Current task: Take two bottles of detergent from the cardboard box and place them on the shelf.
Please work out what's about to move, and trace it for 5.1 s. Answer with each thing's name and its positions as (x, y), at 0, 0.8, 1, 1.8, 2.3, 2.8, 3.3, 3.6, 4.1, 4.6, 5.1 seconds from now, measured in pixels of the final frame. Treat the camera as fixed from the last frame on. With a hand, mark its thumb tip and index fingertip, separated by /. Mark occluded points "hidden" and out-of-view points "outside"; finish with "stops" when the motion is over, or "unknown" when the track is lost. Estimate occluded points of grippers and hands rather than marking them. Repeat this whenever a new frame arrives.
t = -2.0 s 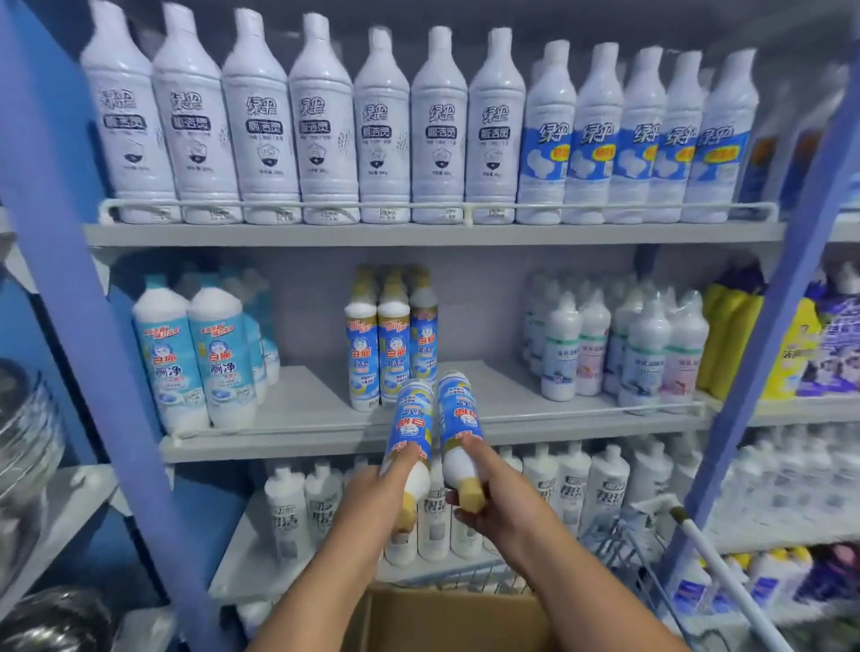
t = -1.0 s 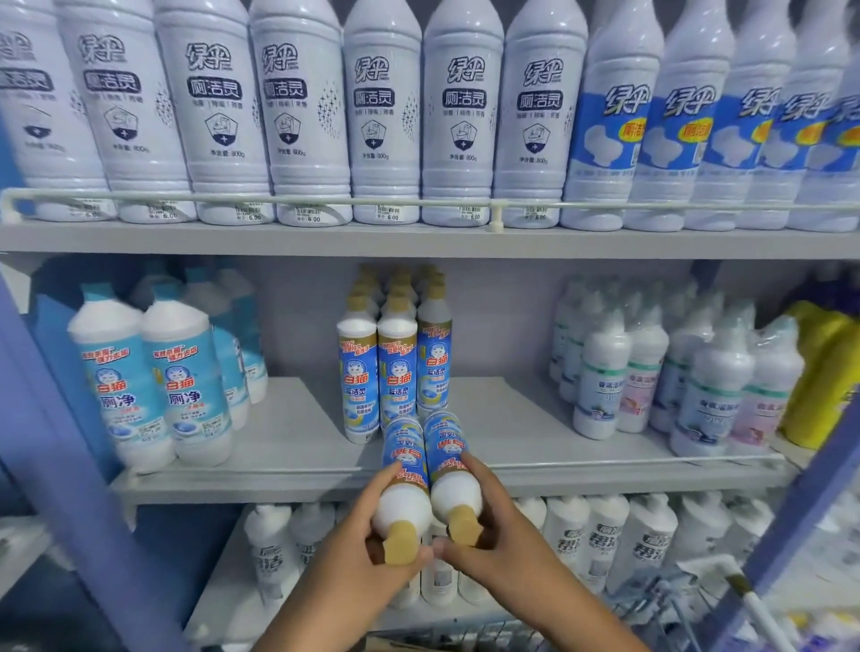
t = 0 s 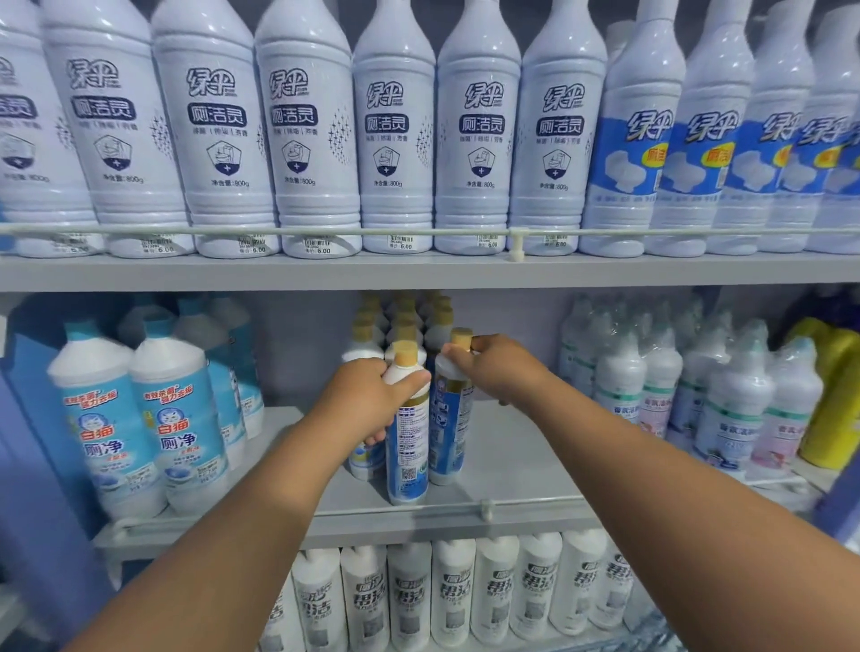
blue-label detergent bottle with yellow cap: (407, 430) (406, 427) (407, 425) (409, 429) (413, 424) (439, 419) (450, 427) stops
blue-label detergent bottle with yellow cap: (451, 410) (446, 406) (446, 404) (446, 401) (439, 355) (439, 355) (439, 355) (439, 355) (439, 355) (439, 355) hidden
left hand: (424, 370)/(404, 393) (408, 358)/(421, 336) (411, 360)/(420, 338) (421, 362)/(412, 341) (419, 466)/(413, 439) (446, 480)/(422, 448) (366, 458)/(352, 445) (369, 451)/(343, 430) (366, 453)/(355, 437) (363, 452)/(355, 442) (393, 570)/(375, 510)
right hand: (445, 341)/(461, 354) (440, 339)/(452, 345) (446, 340)/(446, 340) (447, 335)/(437, 324) (468, 446)/(474, 428) (430, 466)/(453, 435) (440, 470)/(453, 434) (435, 472)/(459, 438) (436, 470)/(445, 436) (428, 472)/(444, 443) (490, 584)/(505, 520)

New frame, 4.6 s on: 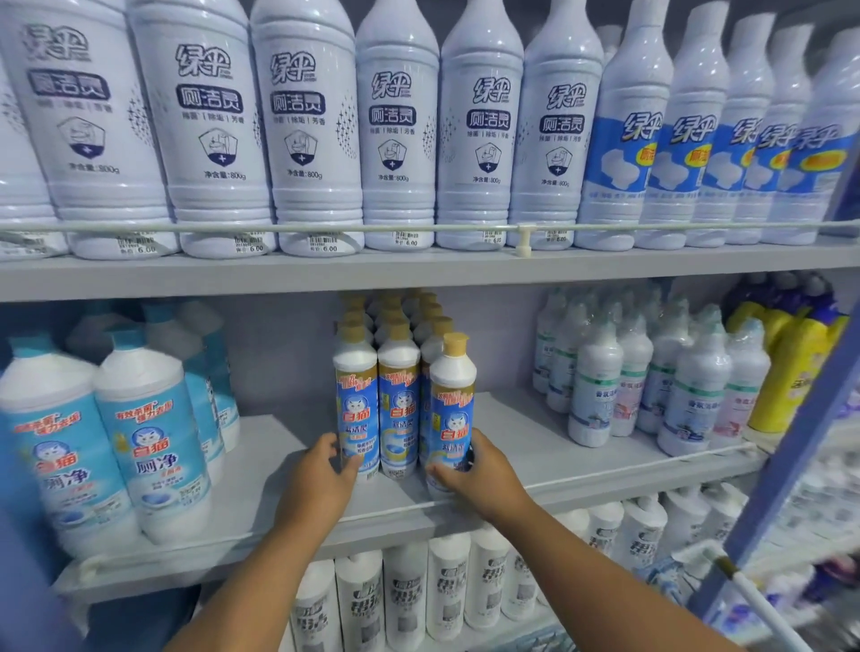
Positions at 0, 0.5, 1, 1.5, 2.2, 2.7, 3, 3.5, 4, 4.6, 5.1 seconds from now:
blue-label detergent bottle with yellow cap: hidden outside outside outside outside outside outside outside outside outside (350, 548)
blue-label detergent bottle with yellow cap: hidden outside outside outside outside outside outside outside outside outside (413, 539)
left hand: (359, 452)/(348, 443) (407, 568)/(380, 510) outside outside outside outside outside outside outside outside (346, 558)/(376, 612)
right hand: (430, 466)/(443, 436) (505, 568)/(510, 506) outside outside outside outside outside outside outside outside (423, 560)/(401, 595)

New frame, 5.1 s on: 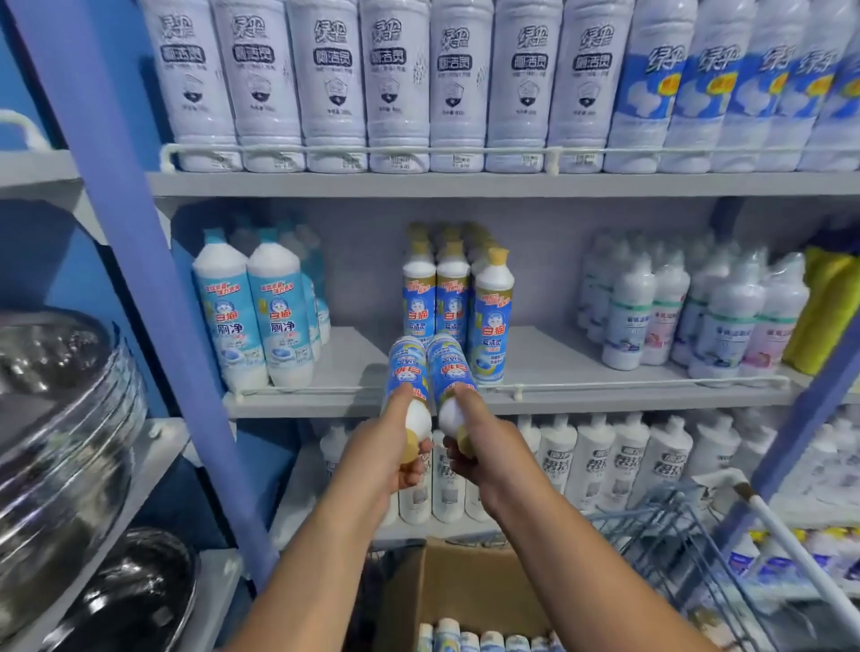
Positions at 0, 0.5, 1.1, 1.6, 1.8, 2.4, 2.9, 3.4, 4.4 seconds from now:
blue-label detergent bottle with yellow cap: (408, 393) (417, 384) (415, 371) (415, 326) (415, 319) (418, 318) stops
blue-label detergent bottle with yellow cap: (453, 387) (452, 381) (455, 369) (455, 325) (453, 320) stops
left hand: (406, 381)/(424, 424) (418, 370)/(432, 412) (430, 393)/(419, 349) (438, 299)/(411, 299) (438, 277)/(420, 269) (422, 319)/(409, 291) (433, 364)/(418, 347) (428, 366)/(415, 344) (430, 364)/(413, 343)
right hand: (456, 385)/(441, 413) (450, 379)/(438, 406) (445, 400)/(464, 358) (449, 291)/(457, 273) (447, 269)/(457, 257) (449, 266)/(456, 253) (451, 264)/(450, 246) (450, 260)/(459, 252) (446, 259)/(462, 258)

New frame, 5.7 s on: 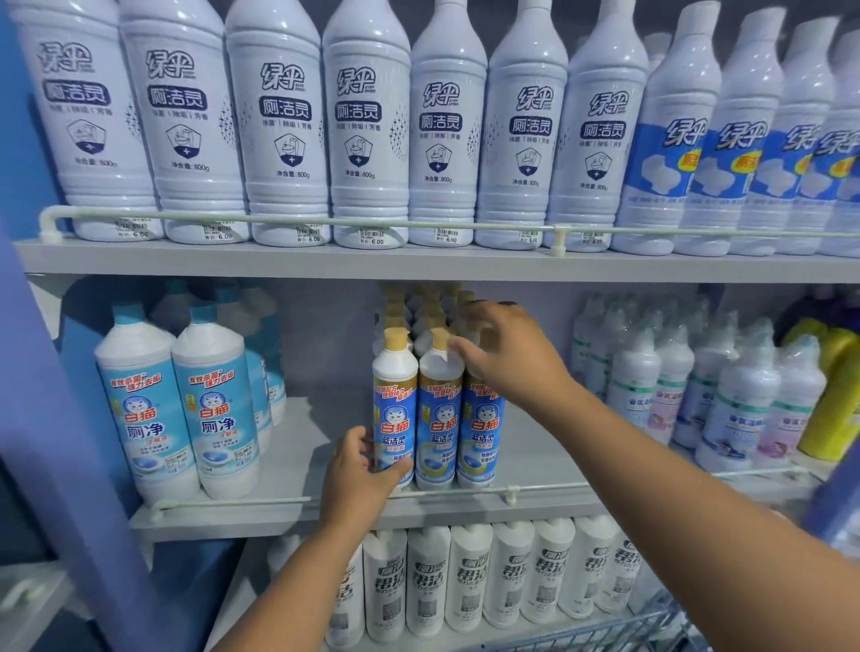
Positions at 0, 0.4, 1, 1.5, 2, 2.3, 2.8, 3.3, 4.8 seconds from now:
left hand: (412, 460)/(375, 432) (354, 393)/(355, 407) (363, 393)/(407, 416) (367, 396)/(407, 416) (374, 413)/(393, 438) (415, 475)/(392, 426) outside outside outside
right hand: (452, 336)/(460, 310) (521, 391)/(518, 400) (508, 391)/(471, 408) (508, 395)/(468, 414) (499, 416)/(485, 427) (517, 488)/(529, 456) outside outside outside

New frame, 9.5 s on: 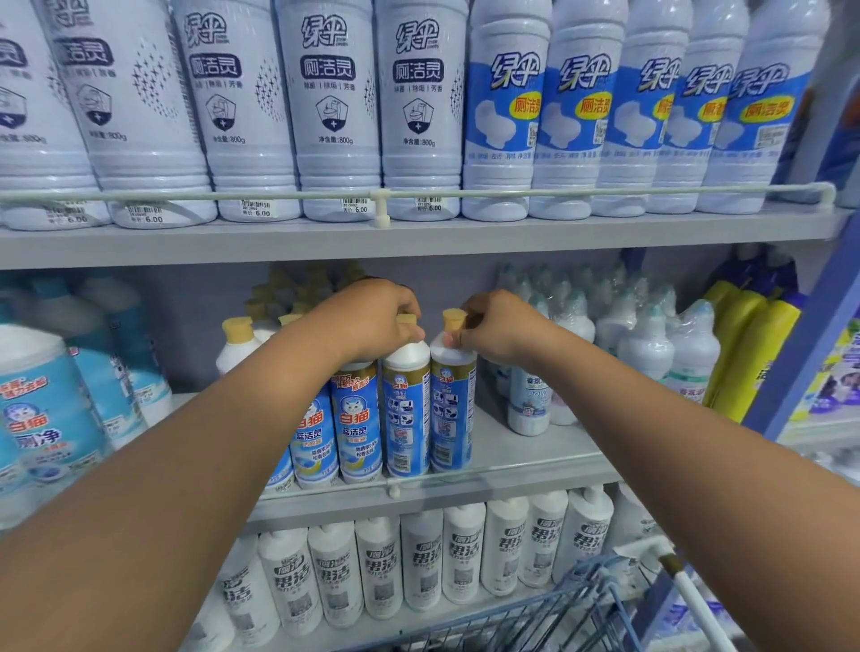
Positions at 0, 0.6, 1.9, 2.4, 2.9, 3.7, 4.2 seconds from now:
blue-label detergent bottle with yellow cap: (453, 394) (448, 397) (447, 395) (444, 398) (457, 411) stops
left hand: (424, 330)/(417, 316) (415, 343)/(408, 323) (427, 338)/(399, 327) (426, 347)/(401, 296) (421, 491)/(400, 425) outside outside
right hand: (445, 334)/(462, 333) (436, 330)/(450, 325) (439, 334)/(443, 329) (450, 339)/(447, 335) (498, 513)/(509, 446) outside outside

